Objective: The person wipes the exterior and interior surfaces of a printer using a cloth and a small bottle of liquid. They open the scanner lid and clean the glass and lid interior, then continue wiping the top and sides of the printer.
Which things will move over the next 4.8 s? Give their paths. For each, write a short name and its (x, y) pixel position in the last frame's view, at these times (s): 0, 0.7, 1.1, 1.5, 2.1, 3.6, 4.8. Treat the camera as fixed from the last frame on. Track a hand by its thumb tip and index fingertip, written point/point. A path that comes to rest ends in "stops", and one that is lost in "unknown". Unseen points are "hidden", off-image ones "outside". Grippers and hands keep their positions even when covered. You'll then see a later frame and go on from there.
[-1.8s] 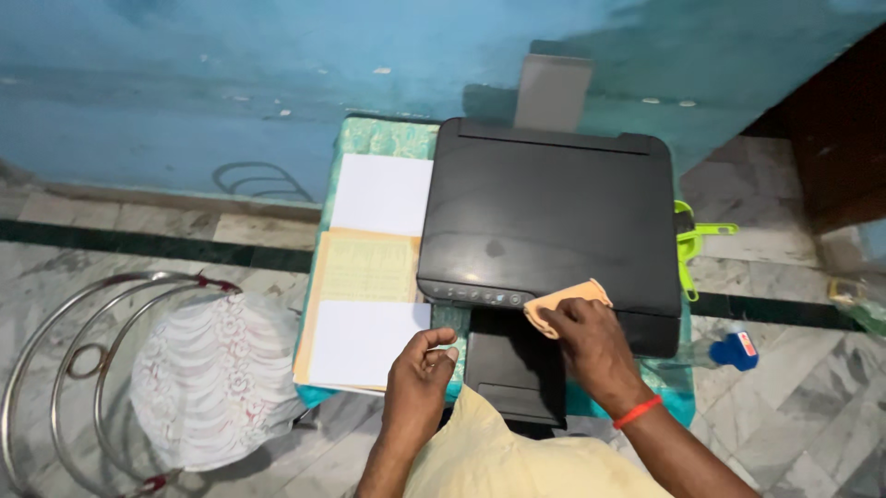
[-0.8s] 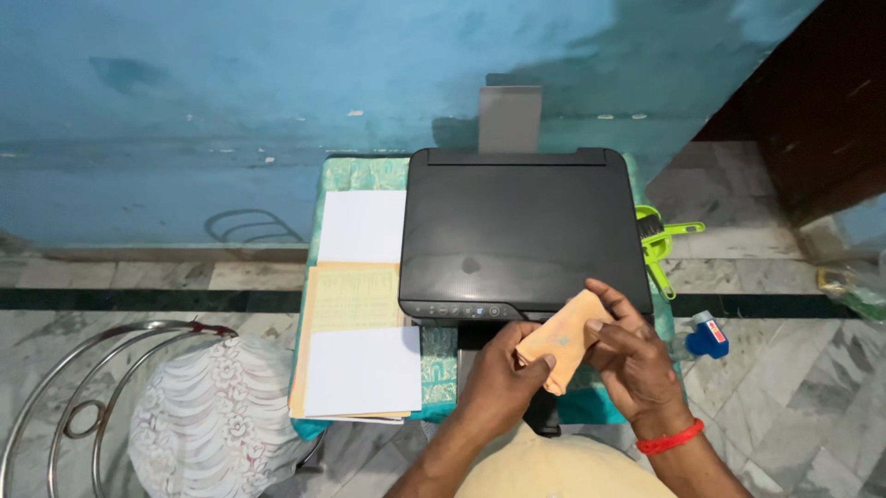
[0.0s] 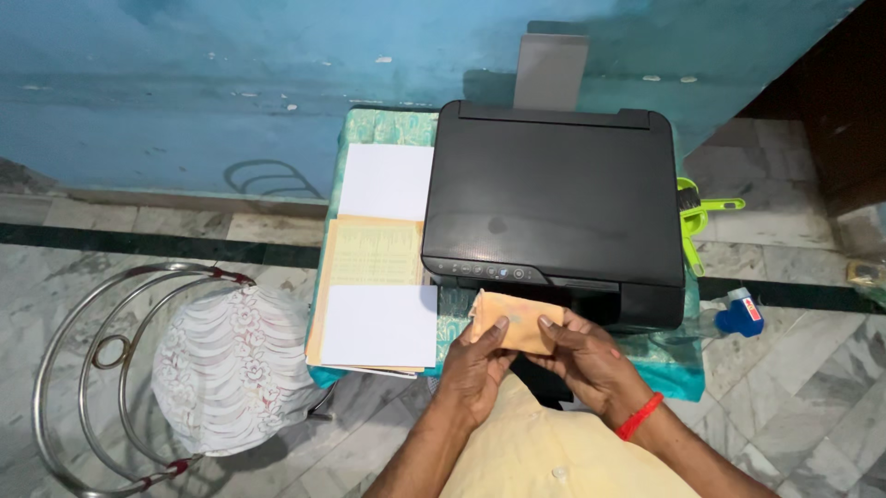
orange cloth: (516, 322) (503, 312) (442, 277) (568, 303) (479, 292) (444, 318) (434, 313)
black scanner lid with white lining: (554, 196) (554, 196) (554, 196) (554, 196) (555, 206) (576, 88) (565, 71)
left hand: (504, 322)/(504, 307) (501, 318)/(499, 300) (456, 290)/(440, 268) (536, 312)/(549, 284) (488, 300)/(472, 282) (458, 323)/(444, 309) (437, 318)/(417, 295)
right hand: (545, 318)/(531, 314) (538, 314)/(524, 307) (563, 319)/(559, 304) (615, 307)/(607, 297) (610, 303)/(599, 292) (690, 53)/(709, 48) (681, 6)/outside

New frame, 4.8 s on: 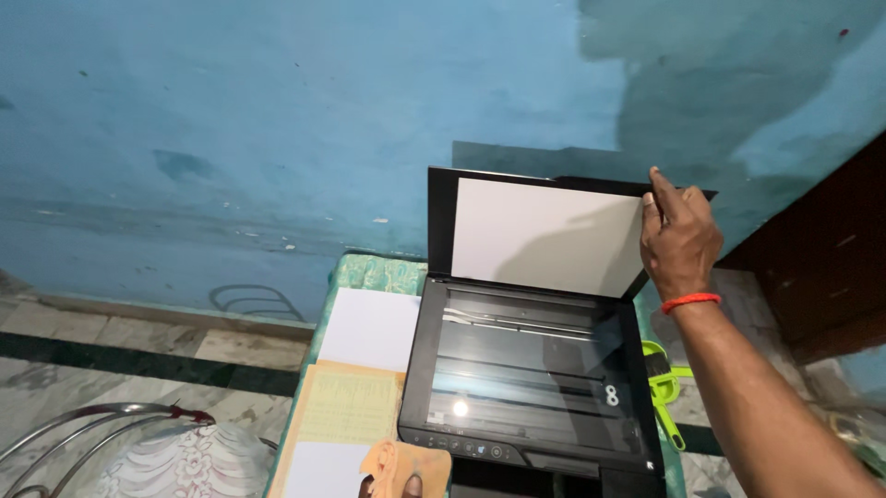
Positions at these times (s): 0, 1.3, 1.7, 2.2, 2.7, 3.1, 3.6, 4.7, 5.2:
orange cloth: (407, 472) outside outside outside outside outside outside outside outside
left hand: (410, 480)/(390, 448) outside outside outside outside outside outside outside outside
right hand: (647, 199)/(651, 173) outside/(714, 482) outside outside outside outside outside outside outside

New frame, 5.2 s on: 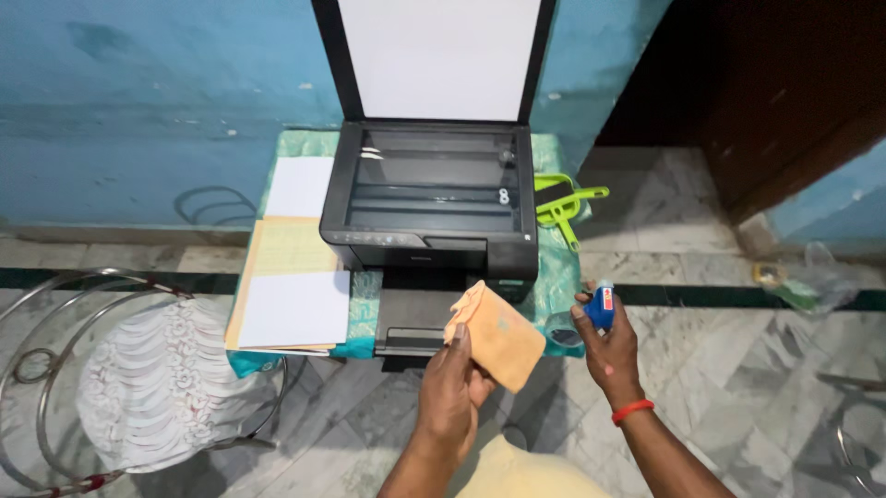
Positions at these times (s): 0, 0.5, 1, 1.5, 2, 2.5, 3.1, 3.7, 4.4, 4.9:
orange cloth: (496, 335) (486, 323) (487, 304) (516, 284) (497, 275) (493, 201) (476, 91) (482, 32) (484, 55) (423, 58)
spray bottle with blue top: (591, 313) (573, 292) (577, 288) (590, 274) (590, 274) hidden hidden hidden hidden hidden
left hand: (455, 329)/(493, 324) (445, 320)/(481, 312) (444, 302)/(473, 285) (485, 275)/(497, 260) (456, 250)/(469, 258) (377, 165)/(377, 162) (352, 13)/(354, 2) (347, 3)/outside outside (357, 9)/outside
right hand: (576, 310)/(589, 287) (556, 293)/(573, 271) (569, 287)/(595, 260) (546, 285)/(535, 269) (521, 276)/(494, 269) (504, 211)/(490, 197) (476, 95)/(482, 93) (457, 42)/(477, 36) (465, 73)/(476, 64) (411, 86)/(426, 63)

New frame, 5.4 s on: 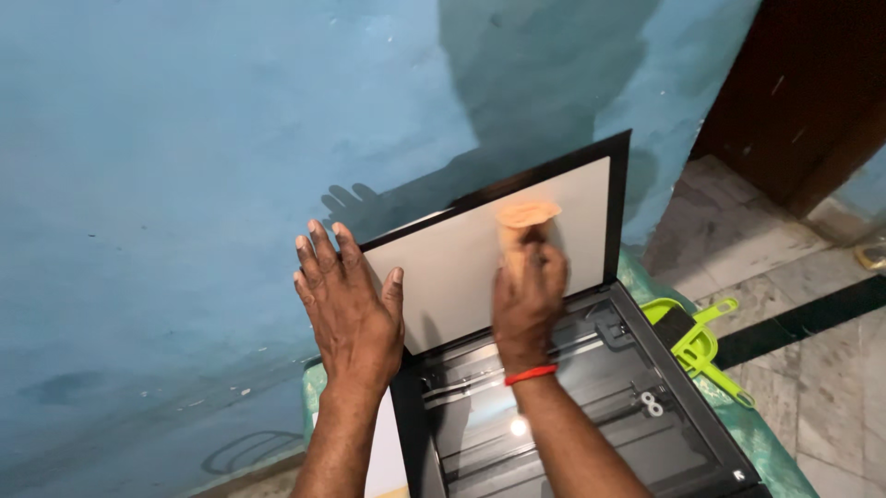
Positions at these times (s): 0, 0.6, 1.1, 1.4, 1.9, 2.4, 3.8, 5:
orange cloth: (523, 230) (546, 223) (489, 250) (512, 274) (605, 270) (542, 206) (515, 241) (453, 236)
left hand: (399, 275)/(338, 225) (412, 290)/(360, 233) (415, 304)/(370, 250) (503, 349)/(479, 305) (550, 396)/(526, 360) (522, 488)/(497, 463) (388, 313)/(335, 269) (364, 338)/(348, 260)
right hand: (502, 265)/(529, 238) (537, 257)/(553, 232) (493, 293)/(500, 258) (503, 303)/(519, 272) (592, 294)/(605, 285) (524, 243)/(547, 201) (523, 281)/(523, 245) (470, 276)/(461, 231)

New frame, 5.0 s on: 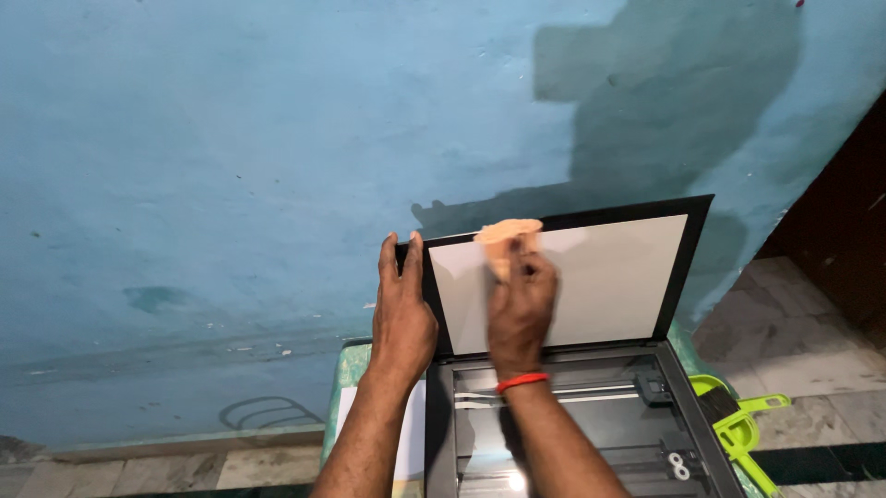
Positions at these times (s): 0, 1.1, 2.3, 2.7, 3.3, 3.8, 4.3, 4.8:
orange cloth: (504, 243) (657, 261) (536, 327) (564, 309) (581, 341) (602, 398) outside outside
left hand: (403, 305)/(413, 234) (401, 307)/(411, 236) (401, 294)/(409, 226) (404, 286)/(406, 231) (488, 321)/(475, 289) (630, 490)/(621, 457) outside outside
right hand: (507, 284)/(513, 241) (632, 287)/(645, 274) (563, 328)/(544, 306) (583, 309)/(580, 294) (614, 347)/(597, 322) (614, 422)/(600, 375) outside outside/(736, 497)

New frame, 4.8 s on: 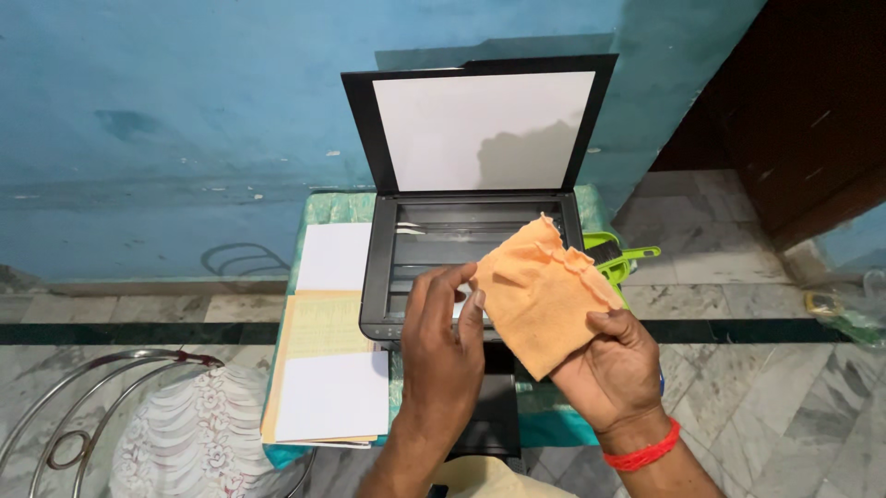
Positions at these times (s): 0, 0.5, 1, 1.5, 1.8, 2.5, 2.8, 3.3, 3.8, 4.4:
orange cloth: (547, 295) (554, 303) (547, 286) (512, 253) (530, 263) (430, 267) (450, 254) (468, 297) (508, 299) (506, 319)
left hand: (478, 297)/(470, 267) (517, 283)/(499, 271) (480, 270)/(473, 261) (523, 306)/(512, 298) (520, 308)/(519, 307) (354, 232)/(384, 220) (363, 232)/(403, 221) (374, 238)/(405, 226) (490, 336)/(462, 280) (469, 344)/(466, 320)
right hand: (597, 312)/(555, 255) (591, 338)/(560, 272) (591, 323)/(562, 263) (552, 287)/(526, 290) (540, 292)/(522, 301) (542, 362)/(527, 367) (507, 319)/(510, 250) (513, 280)/(488, 273) (527, 300)/(545, 253) (555, 325)/(571, 294)

